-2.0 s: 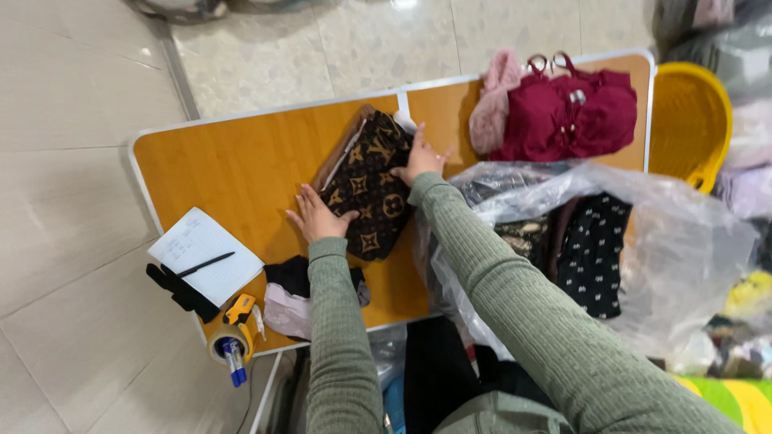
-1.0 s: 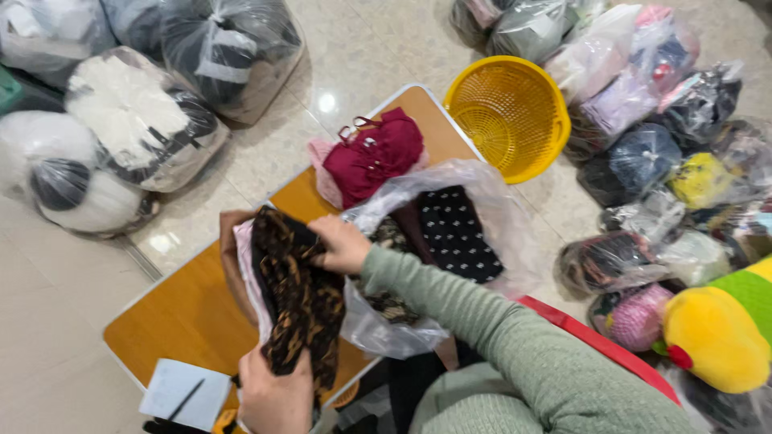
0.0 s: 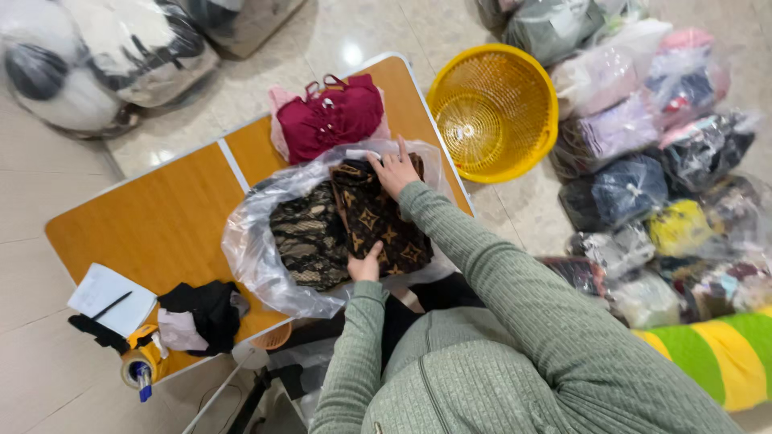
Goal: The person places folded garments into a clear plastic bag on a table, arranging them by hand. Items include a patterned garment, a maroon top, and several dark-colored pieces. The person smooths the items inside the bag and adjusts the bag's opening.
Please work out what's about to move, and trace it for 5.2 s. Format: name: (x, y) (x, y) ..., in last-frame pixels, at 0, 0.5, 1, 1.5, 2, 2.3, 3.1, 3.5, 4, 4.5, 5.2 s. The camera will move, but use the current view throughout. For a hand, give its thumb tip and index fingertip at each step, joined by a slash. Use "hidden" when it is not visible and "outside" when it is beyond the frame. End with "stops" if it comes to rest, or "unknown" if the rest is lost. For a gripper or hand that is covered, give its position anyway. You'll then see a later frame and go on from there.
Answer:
brown monogram-patterned garment stack: (380, 217) (373, 225) (363, 205) (376, 205) (369, 182) (378, 192) (368, 185) (374, 199) stops
clear plastic bag: (338, 229) (338, 229) (338, 229) (338, 229) (338, 229) (324, 203) (334, 207) (333, 208) (343, 209) (346, 214) (349, 206)
left hand: (379, 243)/(358, 240) (372, 253)/(341, 260) (393, 222)/(368, 194) (373, 216)/(368, 189) (358, 154)/(340, 126) (354, 157)/(350, 156) (341, 139)/(335, 143) (323, 136)/(326, 134) (386, 230)/(387, 200) (407, 266)/(425, 234) (416, 252)/(422, 220)
right hand: (382, 171)/(368, 150) (396, 193)/(409, 148) (398, 195)/(385, 163) (386, 264)/(386, 227) (346, 222)/(363, 189) (346, 213)/(352, 183) (335, 215)/(344, 173) (338, 220)/(346, 179) (413, 232)/(437, 194) (444, 249)/(456, 235) (434, 209)/(463, 177)

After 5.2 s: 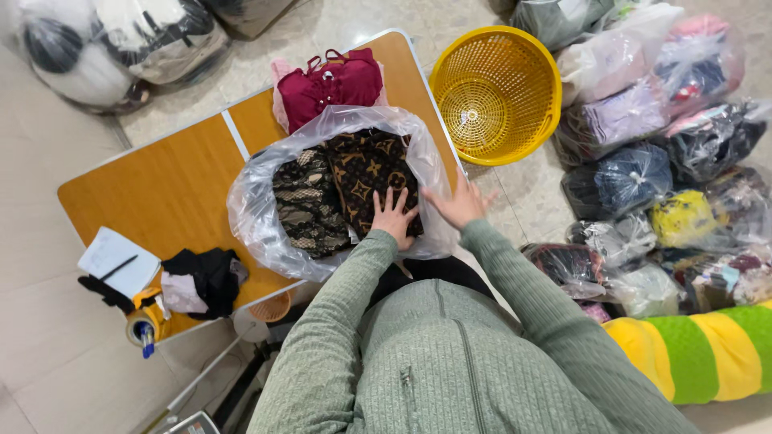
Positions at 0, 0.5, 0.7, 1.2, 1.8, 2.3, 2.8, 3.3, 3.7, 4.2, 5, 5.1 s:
clear plastic bag: (343, 193) (335, 198) (329, 192) (331, 195) (331, 195) (331, 195) (375, 194) (366, 198) (364, 216) (362, 192) (357, 204) (357, 204)
left hand: (409, 240)/(417, 208) (409, 173)/(401, 149) (408, 167)/(400, 147) (360, 205)/(334, 179) (360, 248)/(348, 217) (330, 266)/(322, 234) (306, 274)/(308, 276) (328, 289)/(325, 262) (289, 194)/(287, 189) (328, 199)/(329, 188) (384, 252)/(390, 227) (375, 248)/(375, 220)
right hand: (425, 196)/(457, 165) (432, 153)/(426, 142) (437, 155)/(436, 134) (390, 258)/(375, 229) (390, 267)/(387, 231) (383, 269)/(388, 232) (411, 260)/(394, 248) (425, 268)/(430, 271) (429, 275)/(431, 278) (413, 251)/(413, 232) (459, 241)/(462, 228) (440, 247)/(444, 233)

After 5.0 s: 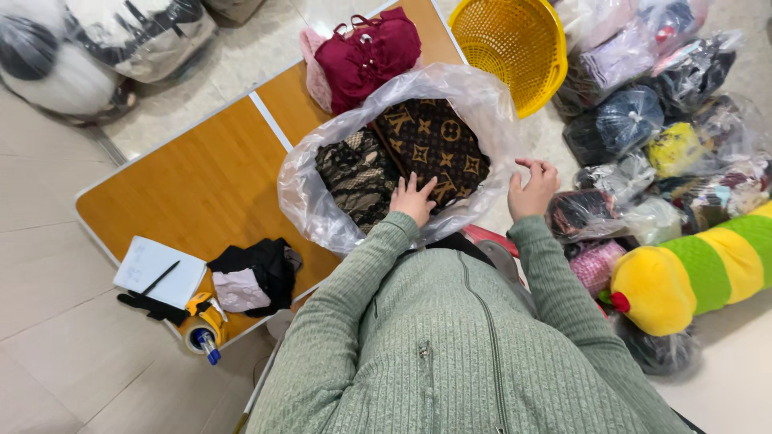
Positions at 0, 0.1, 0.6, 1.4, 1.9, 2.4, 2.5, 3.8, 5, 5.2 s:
maroon top and pink garment stack: (365, 60) (365, 60) (365, 60) (365, 60) (365, 60) (365, 60) (365, 60) (322, 63) (337, 51) (329, 29)
clear plastic bag: (398, 157) (398, 157) (403, 157) (351, 169) (358, 187) stops
left hand: (433, 204)/(435, 176) (425, 200)/(419, 171) (397, 205)/(378, 182) (402, 201)/(387, 180) (450, 187)/(436, 169) (452, 207)/(447, 195) (446, 206)/(440, 194) (313, 86)/(281, 70) (316, 72)/(295, 68) (307, 47)/(278, 32)
right hand: (517, 175)/(519, 162) (499, 184)/(503, 169) (447, 196)/(451, 178) (456, 152)/(448, 133) (525, 145)/(520, 130) (509, 127)/(502, 113) (509, 126)/(502, 112) (366, 50)/(392, 20) (354, 54)/(376, 38) (344, 30)/(360, 14)

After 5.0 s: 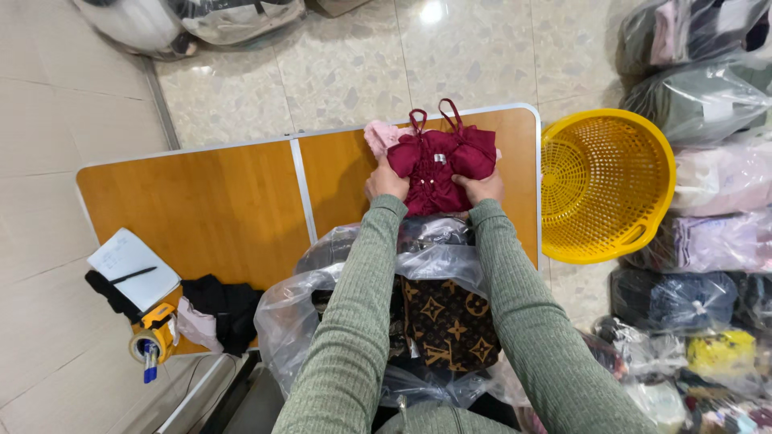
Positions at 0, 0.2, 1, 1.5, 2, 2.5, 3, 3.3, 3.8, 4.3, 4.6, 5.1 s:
maroon top and pink garment stack: (439, 169) (444, 164) (399, 396) (339, 338) (334, 363) (314, 380) (355, 359) (355, 343) stops
clear plastic bag: (392, 319) (392, 319) (392, 319) (392, 319) (392, 319) (392, 319) (435, 325) (440, 302) (420, 331) (425, 305) (419, 311) (424, 345)
left hand: (407, 180)/(387, 163) (412, 174)/(390, 144) outside/(360, 407) (350, 383)/(331, 378) (363, 430)/outside (345, 425)/(305, 409) (293, 326)/(281, 311) (313, 279)/(289, 264) (281, 324)/(281, 319) (297, 359)/(272, 343) (295, 380)/(294, 372) outside
right hand: (455, 180)/(485, 168) (460, 170)/(484, 157) (420, 407)/(430, 359) (351, 337)/(328, 285) outside/(386, 410) outside/(356, 402) (370, 427)/(328, 365) (366, 412)/(323, 343) (367, 401)/(329, 335) (354, 406)/(325, 372) (353, 399)/(329, 367) (367, 388)/(370, 347)

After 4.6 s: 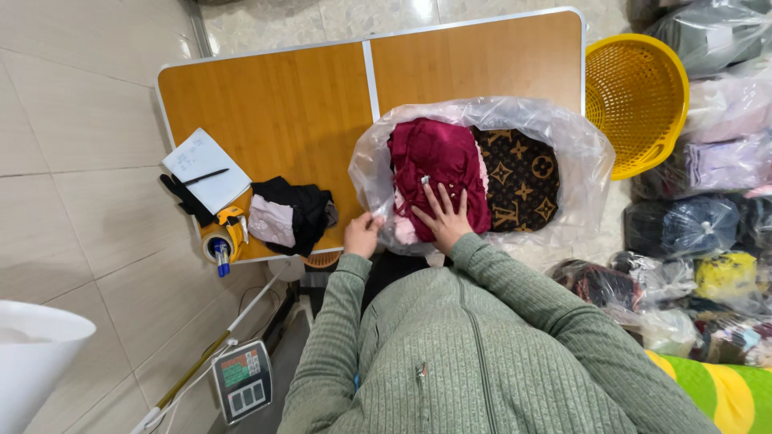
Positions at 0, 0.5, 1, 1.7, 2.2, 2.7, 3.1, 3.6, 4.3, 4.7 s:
maroon top and pink garment stack: (437, 177) (437, 177) (467, 165) (445, 166) (450, 163) (453, 156) stops
clear plastic bag: (480, 176) (512, 162) (483, 164) stops
small lilac garment: (271, 221) (271, 221) (271, 221) (271, 221) (271, 221) (271, 221) (271, 221) (271, 221) (252, 204) (251, 202)
left hand: (381, 217)/(377, 215) (439, 188)/(426, 193) (509, 222)/(551, 188) (493, 223)/(498, 189) (513, 219)/(528, 190) (492, 245)/(495, 211) (451, 265)/(437, 235) (325, 269)/(305, 262) (283, 220)/(248, 202) (244, 228)/(235, 208)
right hand: (434, 236)/(413, 205) (455, 211)/(461, 166) (527, 211)/(554, 185) (523, 213)/(549, 178) (526, 209)/(556, 172) (502, 207)/(530, 172) (447, 246)/(472, 194) (409, 269)/(417, 214) (416, 259)/(435, 210) (338, 266)/(328, 228)

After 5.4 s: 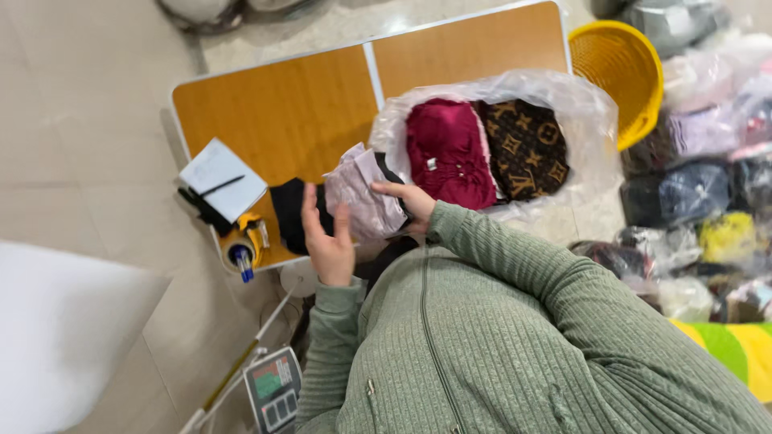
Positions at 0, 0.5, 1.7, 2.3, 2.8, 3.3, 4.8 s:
brown monogram-patterned garment stack: (526, 149) (526, 149) (544, 131) (534, 124) (528, 139) stops
small lilac garment: (361, 195) (487, 161) (504, 172) (496, 154) hidden hidden hidden
left hand: (347, 207)/(314, 188) (541, 141)/(530, 127) (520, 152)/(507, 145) (518, 173)/(524, 146) (506, 167)/(504, 154) (454, 151)/(451, 134) (348, 212)/(321, 183)
right hand: (379, 186)/(367, 193) (557, 154)/(547, 147) (557, 142)/(554, 119) (545, 140)/(547, 107) (499, 189)/(514, 143) (460, 149)/(477, 101) (374, 207)/(370, 169)

